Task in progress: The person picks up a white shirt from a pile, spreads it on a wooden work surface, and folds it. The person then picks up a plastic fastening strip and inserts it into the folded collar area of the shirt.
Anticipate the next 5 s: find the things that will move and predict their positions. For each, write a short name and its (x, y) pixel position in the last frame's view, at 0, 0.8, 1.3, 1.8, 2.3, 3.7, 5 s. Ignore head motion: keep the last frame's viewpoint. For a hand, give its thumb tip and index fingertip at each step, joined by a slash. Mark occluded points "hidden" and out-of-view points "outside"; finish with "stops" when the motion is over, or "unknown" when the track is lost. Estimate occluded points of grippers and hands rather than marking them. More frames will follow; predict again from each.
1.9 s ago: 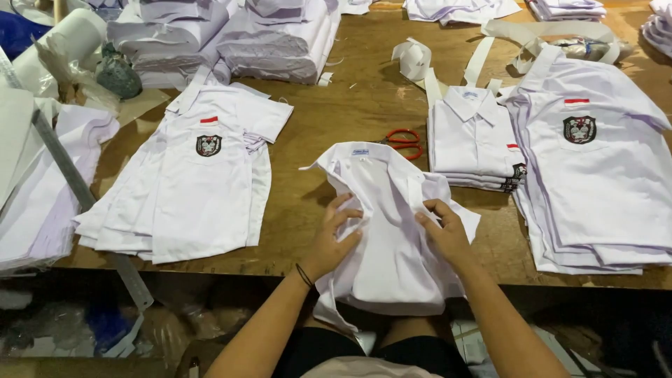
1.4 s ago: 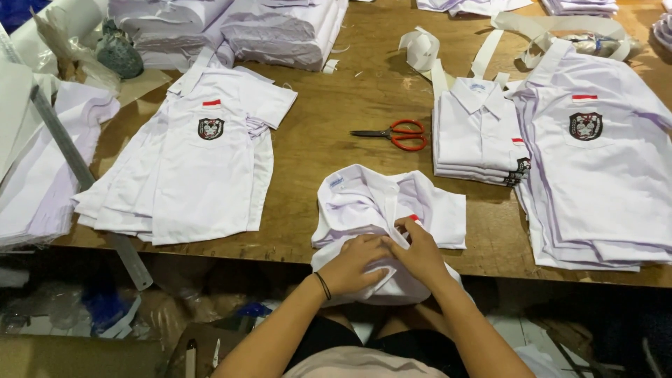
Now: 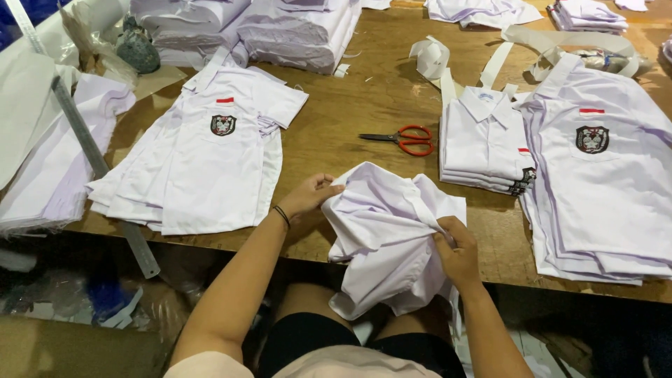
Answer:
white short-sleeved shirt with badge: (391, 239) (366, 256) (393, 234) (399, 240) (378, 210) (364, 249) (379, 236)
left hand: (344, 188)/(337, 183) (364, 209)/(407, 215) (369, 169)/(365, 161) (431, 148)/(436, 148) (315, 89)/(321, 86) (226, 202)/(250, 204) (306, 151)/(299, 148)
right hand: (434, 231)/(431, 228) (417, 222)/(424, 172) (487, 168)/(496, 169) (446, 152)/(450, 151) (449, 231)/(454, 223) (486, 288)/(479, 281) (478, 219)/(484, 217)

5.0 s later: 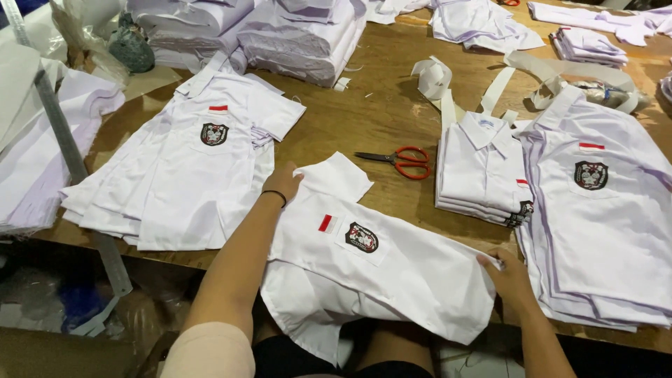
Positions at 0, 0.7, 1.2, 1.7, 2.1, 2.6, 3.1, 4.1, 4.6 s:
white short-sleeved shirt with badge: (373, 268) (382, 255) (391, 253) (388, 247) (373, 242) (365, 245) (363, 239) (362, 247) (362, 241)
left hand: (302, 173)/(295, 169) (300, 178)/(291, 161) (301, 197)/(295, 191) (289, 203)/(276, 207) (274, 192)/(265, 197) (254, 215)/(255, 210) (296, 217)/(293, 199) (300, 157)/(296, 162) (301, 161)/(302, 145)
right hand: (476, 257)/(481, 254) (503, 230)/(510, 232) (512, 268)/(521, 297) (504, 263)/(522, 227) (500, 231)/(506, 243) (486, 246)/(493, 240) (480, 263)/(490, 238) (481, 211)/(483, 212) (486, 210)/(491, 202)

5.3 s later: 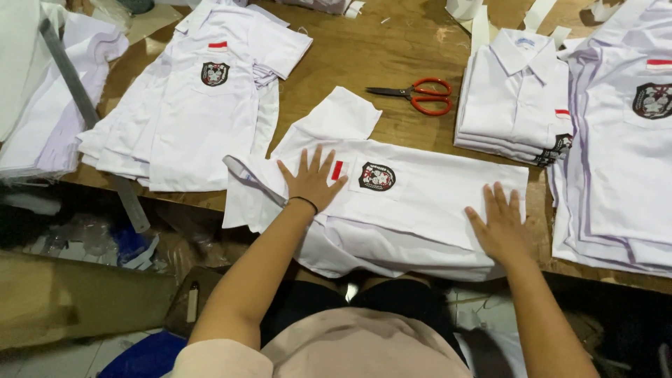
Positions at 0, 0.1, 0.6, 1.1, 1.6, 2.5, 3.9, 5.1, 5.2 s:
white short-sleeved shirt with badge: (383, 210) (381, 208) (376, 212) (375, 219) stops
left hand: (346, 176)/(332, 153) (338, 171)/(324, 149) (364, 171)/(357, 153) (366, 177)/(353, 155) (366, 177)/(353, 155) (369, 178)/(355, 156) (380, 194)/(379, 172) stops
right hand: (468, 208)/(485, 190) (483, 204)/(508, 191) (377, 179)/(386, 160) (499, 192)/(526, 181) (392, 200)/(406, 178) (419, 208)/(429, 185) (530, 246)/(536, 238) (461, 214)/(458, 217) (427, 208)/(429, 192)

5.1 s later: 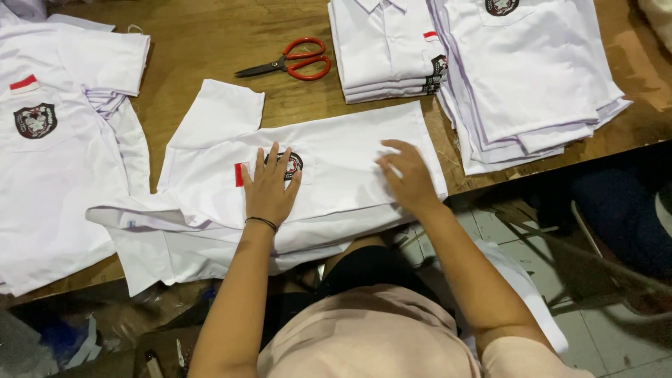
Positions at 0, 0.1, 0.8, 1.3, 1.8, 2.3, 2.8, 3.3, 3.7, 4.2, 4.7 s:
white short-sleeved shirt with badge: (304, 200) (304, 198) (303, 200) (302, 202) (304, 202) (304, 195) (305, 189) (305, 182) (297, 180) stops
left hand: (299, 172)/(289, 151) (299, 172)/(289, 150) (299, 172)/(291, 150) (297, 173)/(289, 152) (248, 182)/(229, 162) (242, 152)/(210, 125) (248, 156)/(212, 141) stops
right hand: (380, 160)/(380, 164) (348, 167)/(346, 150) (421, 130)/(433, 102) (311, 161)/(315, 133) (387, 136)/(400, 114) (278, 111)/(284, 98) (228, 80)/(242, 80) (233, 73)/(244, 71) (198, 132)/(185, 124) (221, 83)/(208, 63) (215, 115)/(199, 109)

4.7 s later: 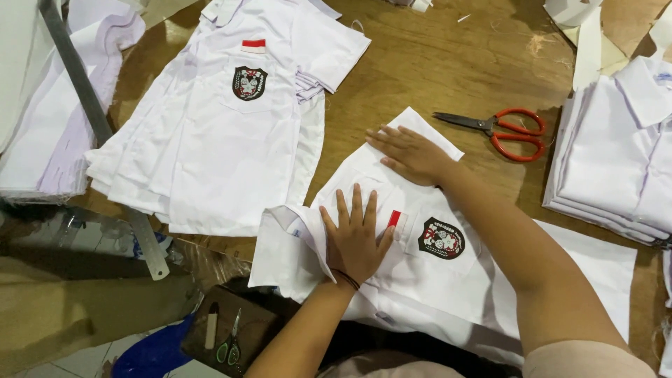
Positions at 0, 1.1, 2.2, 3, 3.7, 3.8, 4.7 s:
white short-sleeved shirt with badge: (433, 278) (431, 284) (423, 270) (423, 269) (416, 265) (417, 264) (415, 249)
left hand: (395, 223)/(374, 193) (391, 232)/(373, 202) (272, 212)/(276, 195) (251, 197)/(259, 194) (275, 225)/(287, 227) (265, 225)/(289, 228) (385, 192)/(374, 163)
right hand: (382, 160)/(367, 142) (392, 147)/(385, 125) (577, 325)/(580, 303) (579, 326)/(580, 303) (567, 335)/(554, 317) (564, 339)/(557, 321) (487, 219)/(509, 198)

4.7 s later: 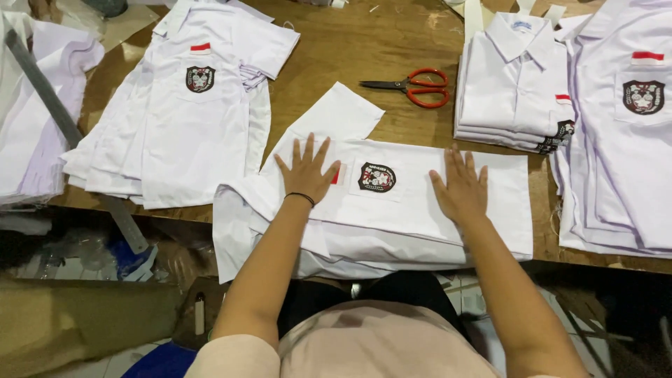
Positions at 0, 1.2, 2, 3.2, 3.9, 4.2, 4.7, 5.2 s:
white short-sleeved shirt with badge: (376, 210) (382, 207) (399, 210) (411, 136) (404, 130) stops
left hand: (339, 162)/(327, 141) (230, 239)/(216, 228) (299, 136)/(293, 142) (305, 94)/(299, 63) (266, 179)/(281, 168) (265, 165)/(274, 161) (285, 144)/(273, 143) (260, 147)/(258, 143)
right hand: (431, 171)/(448, 151) (522, 240)/(524, 235) (528, 166)/(537, 171) (526, 80)/(548, 56) (398, 256)/(398, 229) (399, 239)/(405, 227) (391, 221)/(411, 212) (439, 217)/(444, 220)

